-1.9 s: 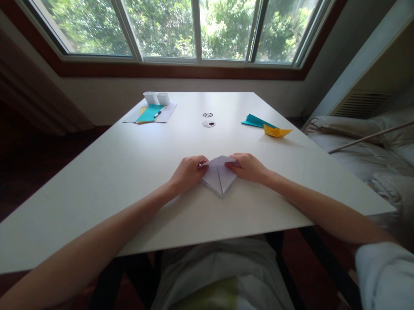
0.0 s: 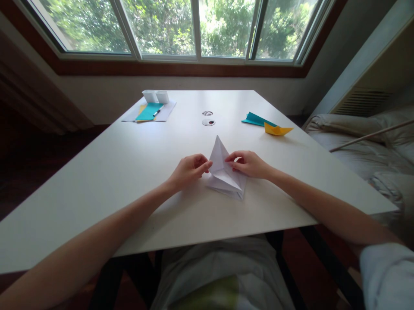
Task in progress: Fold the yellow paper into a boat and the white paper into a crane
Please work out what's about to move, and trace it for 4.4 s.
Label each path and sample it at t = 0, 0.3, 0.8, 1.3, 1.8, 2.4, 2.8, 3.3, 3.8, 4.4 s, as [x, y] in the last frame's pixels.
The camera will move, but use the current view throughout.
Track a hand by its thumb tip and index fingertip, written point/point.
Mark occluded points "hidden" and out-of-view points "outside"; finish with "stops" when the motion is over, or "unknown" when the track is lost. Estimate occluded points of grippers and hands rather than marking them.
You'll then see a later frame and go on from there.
left hand: [213, 163]/[208, 169] [214, 163]/[209, 169] [216, 169]/[214, 168] [208, 175]/[214, 176] [211, 170]/[213, 162] [216, 174]/[219, 174] [215, 169]/[216, 164] [216, 170]/[217, 158] [215, 171]/[217, 157] [213, 173]/[218, 164]
right hand: [231, 165]/[225, 163] [232, 167]/[225, 163] [231, 168]/[225, 163] [231, 174]/[220, 176] [230, 175]/[219, 179] [229, 175]/[221, 174] [230, 177]/[223, 178] [224, 170]/[216, 163] [224, 163]/[217, 154] [228, 167]/[225, 164]

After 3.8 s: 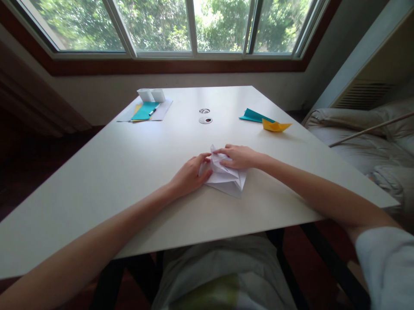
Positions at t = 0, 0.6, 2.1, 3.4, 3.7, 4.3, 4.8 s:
left hand: [211, 171]/[213, 156] [209, 173]/[214, 163] [211, 183]/[214, 179] [218, 209]/[231, 194] [218, 209]/[230, 196] stops
right hand: [220, 162]/[213, 152] [224, 166]/[221, 162] [233, 183]/[226, 188] [230, 182]/[224, 169] [230, 180]/[219, 174] [230, 185]/[216, 169] [229, 168]/[219, 155]

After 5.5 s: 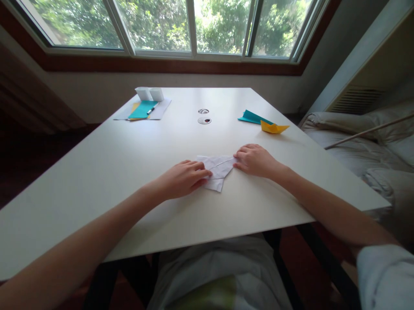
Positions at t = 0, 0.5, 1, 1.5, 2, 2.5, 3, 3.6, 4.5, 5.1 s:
right hand: [234, 164]/[233, 158] [227, 180]/[213, 171] [227, 181]/[213, 170] [226, 167]/[221, 166] [224, 163]/[222, 157] [223, 167]/[221, 158] [226, 169]/[224, 158] [224, 167]/[221, 151] [227, 161]/[227, 159] [240, 163]/[223, 167]

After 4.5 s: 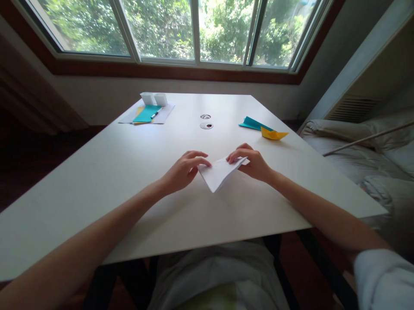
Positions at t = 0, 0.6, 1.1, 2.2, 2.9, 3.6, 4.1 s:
left hand: [198, 167]/[210, 166] [203, 180]/[210, 177] [208, 191]/[213, 173] [211, 181]/[213, 172] [206, 168]/[209, 168] [207, 167]/[209, 170] [204, 166]/[204, 170]
right hand: [230, 165]/[230, 164] [242, 168]/[226, 171] [239, 186]/[227, 174] [235, 167]/[232, 168] [228, 165]/[232, 171] [231, 167]/[231, 169] [232, 168]/[237, 168]

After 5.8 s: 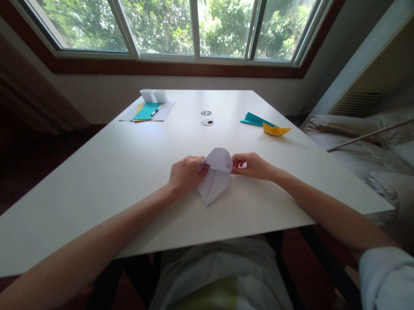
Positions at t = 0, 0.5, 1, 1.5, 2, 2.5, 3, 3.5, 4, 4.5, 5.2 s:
white origami paper: [215, 175] [215, 168] [218, 170] [222, 172] [219, 171] [218, 173] [224, 169] [223, 170] [225, 170] [226, 170] [221, 171]
left hand: [206, 165]/[203, 166] [204, 163]/[199, 165] [202, 163]/[200, 164] [205, 171]/[204, 170] [206, 170]/[203, 166] [203, 171]/[201, 161] [208, 168]/[205, 161] [210, 177]/[211, 167] [210, 173]/[211, 168] [210, 168]/[213, 165] [210, 169]/[207, 168]
right hand: [231, 172]/[230, 169] [230, 164]/[230, 158] [234, 162]/[238, 162] [230, 167]/[236, 167] [231, 166]/[229, 167] [231, 167]/[231, 169] [232, 165]/[232, 166] [232, 164]/[232, 166] [231, 165]/[233, 168] [233, 164]/[234, 167] [232, 162]/[228, 164]

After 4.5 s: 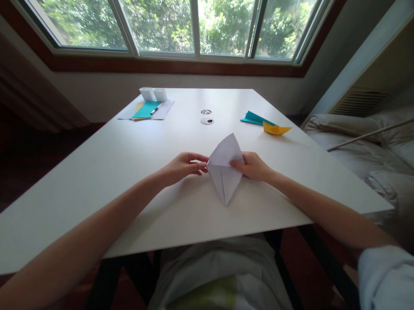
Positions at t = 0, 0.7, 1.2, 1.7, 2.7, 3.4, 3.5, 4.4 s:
white origami paper: [226, 169] [221, 169] [220, 169] [220, 169] [220, 171] [222, 175] [222, 177] [220, 200]
left hand: [209, 166]/[212, 164] [209, 167]/[207, 166] [208, 167]/[206, 167] [208, 167]/[206, 166] [209, 167]/[209, 166] [214, 164]/[212, 167] [215, 164]/[213, 167] [219, 162]/[217, 165]
right hand: [232, 163]/[233, 166] [231, 160]/[227, 162] [236, 167]/[232, 166] [233, 166]/[230, 166] [231, 166]/[232, 167] [227, 161]/[227, 164] [227, 160]/[227, 164] [220, 161]/[222, 163]

